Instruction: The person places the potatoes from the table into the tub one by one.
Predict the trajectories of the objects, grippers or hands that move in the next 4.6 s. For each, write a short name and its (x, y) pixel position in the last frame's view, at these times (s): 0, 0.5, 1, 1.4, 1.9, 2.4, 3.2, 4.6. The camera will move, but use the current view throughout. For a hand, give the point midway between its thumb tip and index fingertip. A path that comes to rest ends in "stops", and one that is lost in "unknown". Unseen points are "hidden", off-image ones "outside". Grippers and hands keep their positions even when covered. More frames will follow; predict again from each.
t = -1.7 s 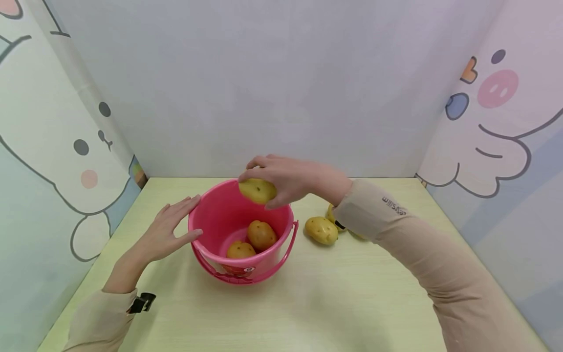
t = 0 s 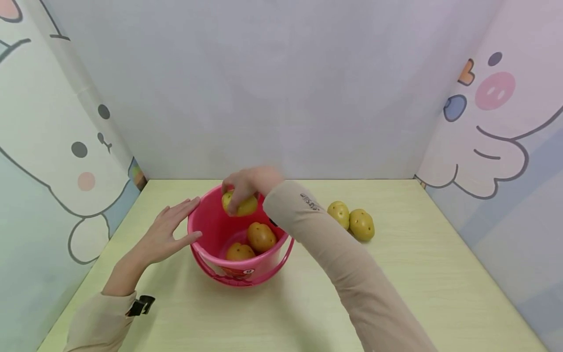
yellow potato: (239, 203) (241, 211) (232, 243) stops
right hand: (225, 207) (226, 210) (232, 198) (250, 189) (276, 184) (295, 190) (306, 212) (313, 237)

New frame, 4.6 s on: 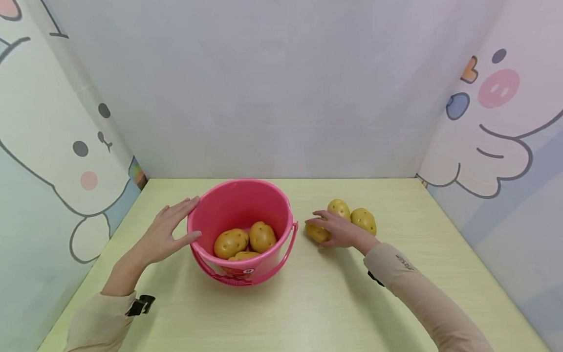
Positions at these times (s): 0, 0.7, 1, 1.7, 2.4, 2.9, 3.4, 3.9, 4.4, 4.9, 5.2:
yellow potato: (320, 232) (321, 231) (321, 231) (325, 231) (329, 231) (331, 230) (333, 223) (334, 211) (331, 205) (322, 201) (312, 198)
right hand: (314, 237) (314, 239) (314, 240) (320, 239) (325, 240) (326, 240) (329, 234) (331, 224) (328, 219) (317, 214) (306, 212)

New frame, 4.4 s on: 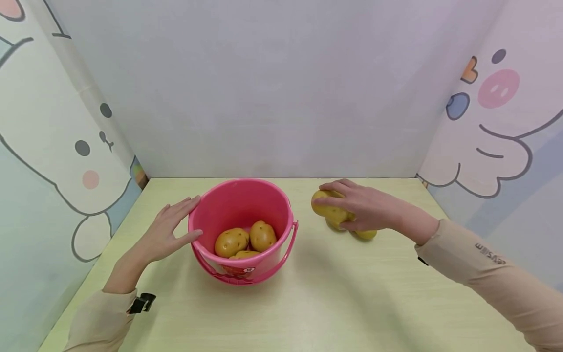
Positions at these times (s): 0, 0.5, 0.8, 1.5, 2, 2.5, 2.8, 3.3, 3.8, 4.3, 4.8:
yellow potato: (331, 204) (322, 200) (311, 197) (283, 192) (264, 196) (254, 194) (250, 195) (244, 199) (241, 204) (246, 224) (246, 224)
right hand: (327, 219) (317, 213) (306, 211) (277, 207) (258, 206) (244, 202) (238, 203) (229, 205) (227, 208) (232, 200) (247, 188)

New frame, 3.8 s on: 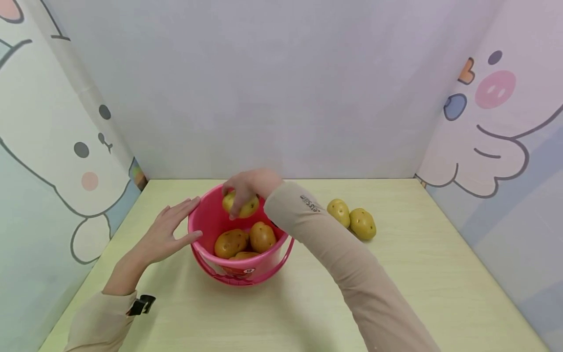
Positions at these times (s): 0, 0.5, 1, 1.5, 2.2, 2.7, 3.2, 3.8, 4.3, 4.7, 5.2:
yellow potato: (240, 204) (245, 225) stops
right hand: (226, 209) (231, 201) (246, 189) (278, 182) (317, 192) (333, 209) (336, 218) (333, 221) (333, 221) (332, 218) (332, 215)

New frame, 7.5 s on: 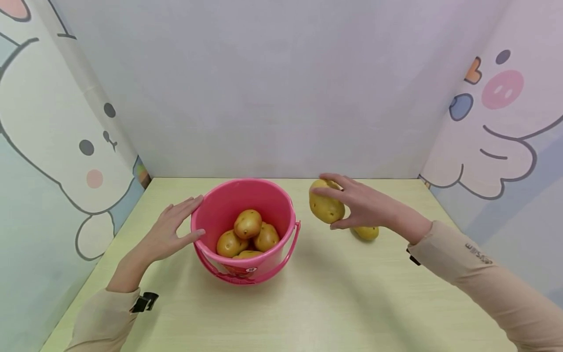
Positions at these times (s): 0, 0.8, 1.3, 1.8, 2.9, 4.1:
yellow potato: (326, 200) (306, 190) (287, 183) (269, 181) (242, 190) (231, 242)
right hand: (323, 212) (300, 202) (279, 194) (261, 187) (233, 193) (240, 191)

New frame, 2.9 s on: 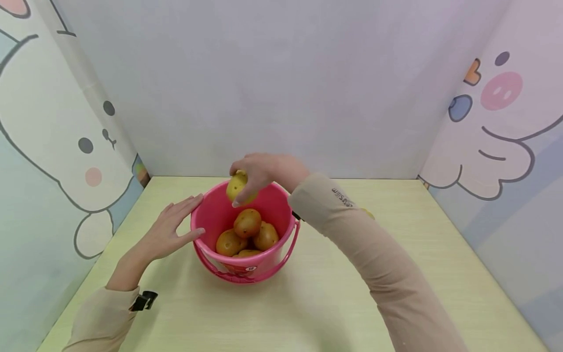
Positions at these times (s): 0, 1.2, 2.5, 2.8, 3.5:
yellow potato: (242, 189) (230, 241) stops
right hand: (233, 192) (240, 190) (300, 189) (316, 194) (345, 216)

